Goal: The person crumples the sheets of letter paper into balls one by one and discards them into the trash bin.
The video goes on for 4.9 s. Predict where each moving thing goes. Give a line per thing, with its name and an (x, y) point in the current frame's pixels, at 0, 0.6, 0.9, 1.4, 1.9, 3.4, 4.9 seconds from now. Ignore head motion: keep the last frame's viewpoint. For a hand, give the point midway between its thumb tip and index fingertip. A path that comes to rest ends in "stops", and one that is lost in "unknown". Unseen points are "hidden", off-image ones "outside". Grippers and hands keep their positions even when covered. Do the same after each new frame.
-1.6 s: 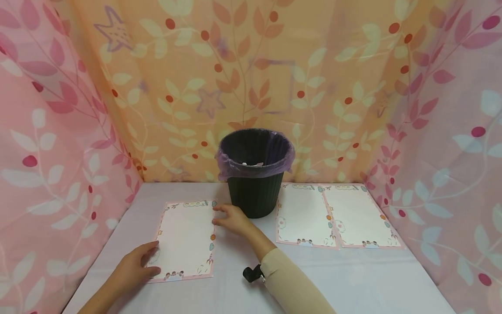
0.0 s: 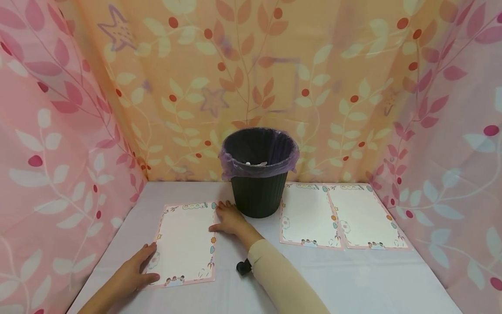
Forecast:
decorated pink-bordered letter paper: (184, 243) (184, 240) (185, 240) (184, 240) (179, 233) (214, 210) (257, 223)
left hand: (155, 264) (155, 263) (155, 263) (153, 260) (142, 241) (174, 221) (242, 226)
right hand: (210, 219) (207, 217) (211, 211) (208, 220) (202, 213) (248, 201) (276, 212)

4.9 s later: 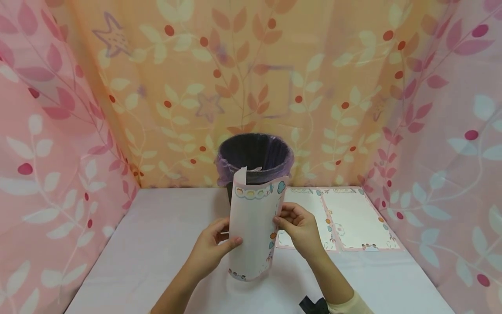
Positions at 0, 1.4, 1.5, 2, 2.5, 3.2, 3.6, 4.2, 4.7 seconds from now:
decorated pink-bordered letter paper: (255, 227) (262, 212) (263, 215) (264, 221) (248, 208) (256, 221) (257, 230) (248, 219) (259, 228)
left hand: (240, 231) (246, 223) (246, 223) (251, 231) (226, 216) (250, 228) (253, 234) (245, 229) (250, 233)
right hand: (274, 215) (256, 235) (257, 237) (258, 235) (266, 221) (257, 237) (255, 240) (257, 223) (261, 233)

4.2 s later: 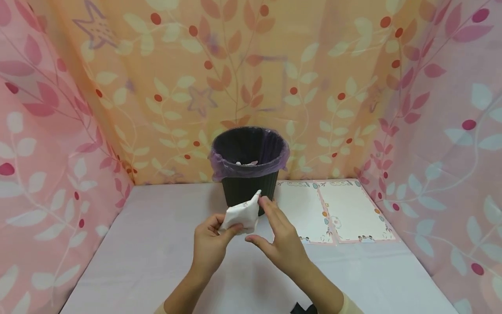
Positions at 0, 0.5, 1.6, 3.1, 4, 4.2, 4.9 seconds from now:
decorated pink-bordered letter paper: (242, 216) (254, 225) (249, 235) (250, 234) (255, 230) (256, 231) (248, 240)
left hand: (240, 227) (245, 231) (246, 237) (247, 235) (250, 234) (250, 234) (244, 232)
right hand: (252, 221) (256, 231) (250, 236) (252, 232) (257, 230) (254, 229) (253, 242)

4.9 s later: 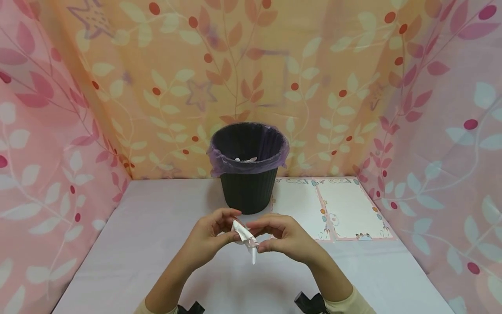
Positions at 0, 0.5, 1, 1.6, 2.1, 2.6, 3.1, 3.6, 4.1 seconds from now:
decorated pink-bordered letter paper: (246, 237) (247, 240) (254, 228) (248, 233) (252, 226) (251, 226) (253, 227) (252, 224) (253, 220)
right hand: (251, 240) (243, 245) (251, 230) (247, 236) (249, 231) (250, 228) (250, 228) (251, 224) (253, 222)

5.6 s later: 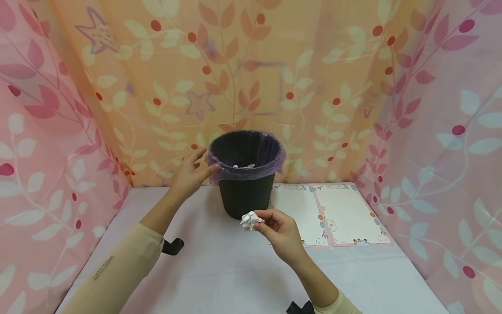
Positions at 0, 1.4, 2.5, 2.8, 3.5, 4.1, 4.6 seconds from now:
decorated pink-bordered letter paper: (251, 221) (256, 215) (270, 163) (265, 146) (255, 123) (251, 122) (246, 122)
right hand: (252, 222) (258, 217) (273, 164) (268, 145) (256, 120) (251, 120) (247, 120)

